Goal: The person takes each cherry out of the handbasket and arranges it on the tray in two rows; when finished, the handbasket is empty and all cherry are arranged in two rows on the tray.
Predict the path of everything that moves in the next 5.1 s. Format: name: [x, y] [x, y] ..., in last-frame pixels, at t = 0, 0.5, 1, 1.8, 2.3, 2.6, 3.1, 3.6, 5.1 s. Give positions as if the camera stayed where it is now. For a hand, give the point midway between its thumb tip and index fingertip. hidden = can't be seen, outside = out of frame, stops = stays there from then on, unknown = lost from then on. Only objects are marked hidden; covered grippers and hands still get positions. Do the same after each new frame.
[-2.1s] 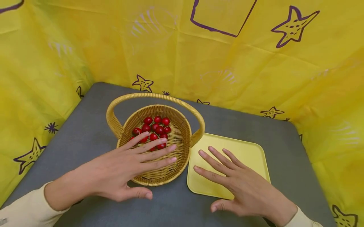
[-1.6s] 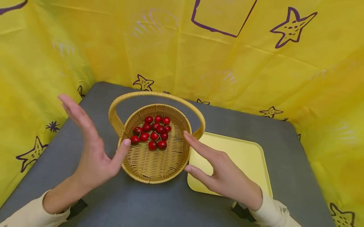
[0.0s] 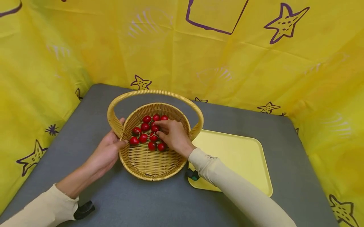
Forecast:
red cherry: [160, 132] [160, 142] [209, 146] [200, 137] stops
right hand: [152, 128] [159, 143] [209, 149] [200, 140] [199, 139] [200, 138] [211, 134] [188, 148] [139, 138]

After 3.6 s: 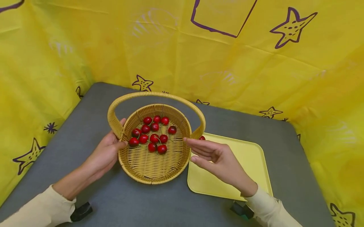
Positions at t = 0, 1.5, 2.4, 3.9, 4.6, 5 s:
red cherry: [143, 139] [143, 139] [143, 138] [210, 142] stops
right hand: [189, 151] [139, 140] [137, 139] [210, 144] stops

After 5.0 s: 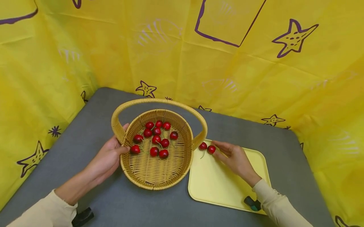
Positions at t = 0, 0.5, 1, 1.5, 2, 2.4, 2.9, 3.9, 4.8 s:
red cherry: [164, 154] [164, 154] [164, 154] [164, 154] [164, 154] [164, 154] [162, 153] [164, 154] [228, 151]
right hand: [212, 149] [221, 143] [194, 155] [164, 148] [155, 150] [155, 152] [156, 153] [160, 156] [228, 152]

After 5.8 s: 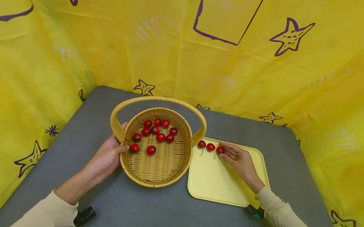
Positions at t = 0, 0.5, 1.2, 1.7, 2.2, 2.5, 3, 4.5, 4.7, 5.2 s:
red cherry: [151, 150] [151, 150] [151, 150] [151, 150] [151, 150] [151, 150] [150, 150] [189, 160] [214, 156] [233, 151]
right hand: [219, 150] [220, 149] [217, 150] [170, 145] [149, 145] [145, 147] [144, 149] [186, 159] [212, 157] [230, 152]

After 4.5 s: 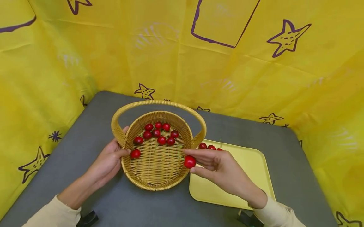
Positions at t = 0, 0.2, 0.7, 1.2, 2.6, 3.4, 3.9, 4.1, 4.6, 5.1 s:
red cherry: [190, 162] [215, 158] [233, 152] [230, 154] stops
right hand: [186, 161] [212, 159] [231, 153] [227, 155] [226, 148] [156, 141] [133, 147] [132, 148] [131, 152] [130, 154]

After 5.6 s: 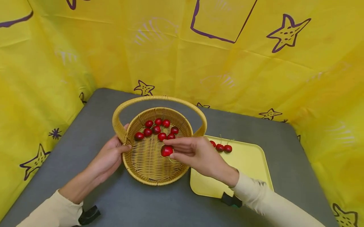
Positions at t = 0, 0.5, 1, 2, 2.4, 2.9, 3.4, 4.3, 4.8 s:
red cherry: [167, 151] [226, 144] [242, 146] [238, 149] stops
right hand: [164, 151] [226, 146] [242, 147] [237, 150] [236, 150] [246, 142] [240, 144] [149, 133] [137, 134]

